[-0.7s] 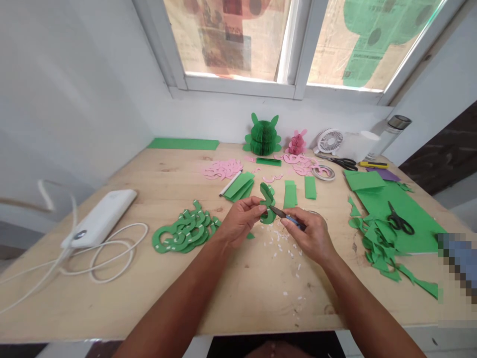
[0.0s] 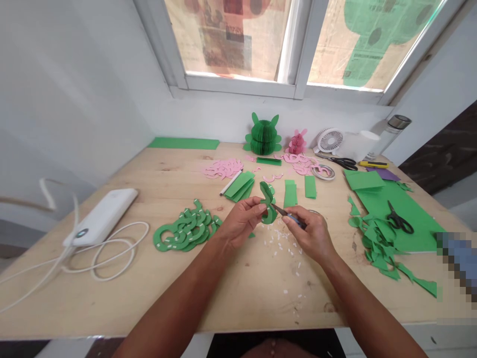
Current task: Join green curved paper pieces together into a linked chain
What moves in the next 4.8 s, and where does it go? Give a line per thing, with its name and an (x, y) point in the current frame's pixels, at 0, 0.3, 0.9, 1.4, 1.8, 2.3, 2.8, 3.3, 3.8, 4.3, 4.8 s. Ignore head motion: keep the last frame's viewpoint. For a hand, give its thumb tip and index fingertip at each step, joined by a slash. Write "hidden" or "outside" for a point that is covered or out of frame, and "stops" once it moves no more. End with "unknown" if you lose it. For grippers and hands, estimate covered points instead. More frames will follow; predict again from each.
left hand: (268, 207)/(265, 207) (266, 205)/(262, 203) (268, 205)/(266, 204) (272, 207)/(270, 206) (270, 205)/(269, 205) (270, 204)/(269, 206) (271, 205)/(269, 208) (271, 204)/(267, 207) (269, 202)/(267, 207) (282, 219)/(278, 216) (283, 220)/(280, 216)

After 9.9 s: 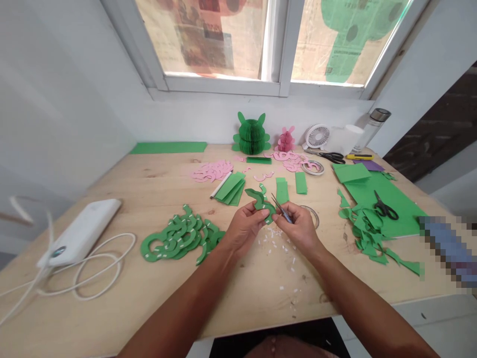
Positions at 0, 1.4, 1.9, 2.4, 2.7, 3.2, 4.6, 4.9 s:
green curved paper piece: (262, 203) (251, 201) (251, 201) (259, 204) (258, 206) (249, 201) (256, 203) (258, 202)
left hand: (271, 212)/(269, 206) (264, 209)/(261, 206) (263, 206)/(261, 203) (269, 210)/(268, 206) (272, 213)/(271, 209) (261, 205)/(258, 205) (270, 212)/(266, 209) (270, 213)/(267, 210)

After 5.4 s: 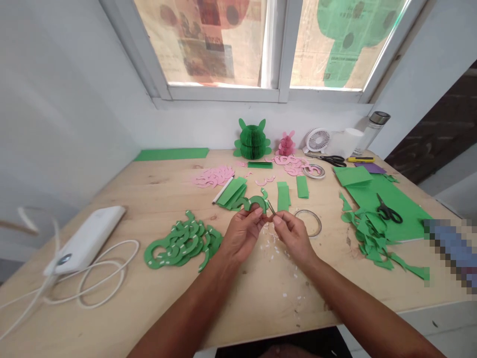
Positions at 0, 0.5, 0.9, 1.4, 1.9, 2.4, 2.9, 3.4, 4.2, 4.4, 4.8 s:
green curved paper piece: (252, 203) (251, 201) (250, 201) (251, 201) (252, 201) (255, 202) (255, 203) (263, 212) (264, 215) (266, 213) (263, 217)
small blue-handled thread snips: (276, 215) (273, 219) (271, 219) (271, 219) (270, 217) (276, 217) (276, 217) (287, 215) (286, 213) (289, 212) (281, 208)
left hand: (264, 211)/(259, 209) (262, 210)/(257, 209) (263, 210)/(257, 208) (261, 210)/(257, 209) (263, 211)/(257, 209) (266, 213)/(260, 211) (266, 214)/(260, 212) (278, 225)/(276, 216) (260, 208)/(261, 205) (263, 210)/(261, 208) (262, 210)/(260, 210)
right hand: (275, 218)/(271, 225) (268, 224)/(266, 225) (267, 224)/(265, 227) (266, 224)/(264, 227) (268, 222)/(267, 229) (270, 222)/(267, 224) (271, 221)/(269, 225) (275, 219)/(279, 221) (274, 218)/(279, 221) (276, 216)/(281, 220) (278, 212)/(274, 214)

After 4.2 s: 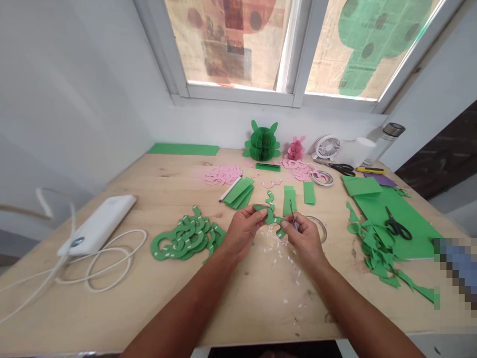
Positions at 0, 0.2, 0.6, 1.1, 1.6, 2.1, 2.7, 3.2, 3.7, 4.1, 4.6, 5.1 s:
green curved paper piece: (271, 218) (273, 217) (271, 220) (270, 223) (271, 223) (269, 223) (269, 224) (270, 224) (275, 225) stops
small blue-handled thread snips: (294, 219) (296, 218) (289, 213) (281, 219) (284, 223) (284, 222) (284, 223) (288, 216) (291, 222) (289, 223) (291, 222) (285, 217)
left hand: (269, 211)/(269, 208) (272, 213)/(269, 211) (270, 213)/(268, 213) (272, 216)/(272, 215) (272, 219)/(271, 217) (271, 220)/(270, 217) (270, 219)/(269, 217) (272, 219)/(271, 216) (276, 222)/(275, 219) (275, 219)/(271, 219) (274, 220)/(273, 212) (272, 216)/(270, 214)
right hand: (281, 222)/(285, 225) (283, 220)/(287, 225) (286, 217)/(281, 218) (279, 223)/(276, 231) (280, 225)/(276, 231) (279, 226)/(274, 229) (279, 226)/(276, 232) (284, 219)/(278, 224) (281, 227)/(281, 230) (279, 228)/(282, 231) (281, 226)/(284, 231) (282, 222)/(277, 226)

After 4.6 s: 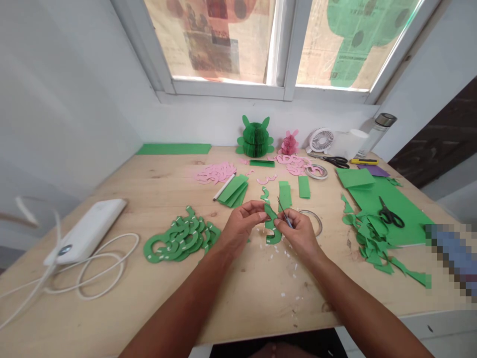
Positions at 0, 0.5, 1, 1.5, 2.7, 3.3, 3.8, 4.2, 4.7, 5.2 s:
green curved paper piece: (271, 223) (269, 225) stops
small blue-handled thread snips: (285, 217) (278, 213) (278, 218) (279, 218) (280, 220) (280, 220) (279, 219) (280, 218) (278, 220) (295, 205)
left hand: (268, 215)/(267, 208) (266, 212)/(264, 210) (267, 212)/(266, 211) (268, 214)/(266, 212) (268, 217)/(266, 215) (267, 217)/(266, 216) (267, 218)/(265, 216) (266, 215)/(265, 215) (265, 218)/(263, 216) (265, 214)/(263, 212)
right hand: (275, 221)/(279, 226) (276, 218)/(272, 221) (272, 220)/(269, 225) (273, 220)/(272, 228) (273, 223)/(271, 227) (273, 223)/(271, 225) (273, 222)/(271, 226) (274, 221)/(271, 223) (273, 223)/(271, 228) (288, 207)/(291, 212)

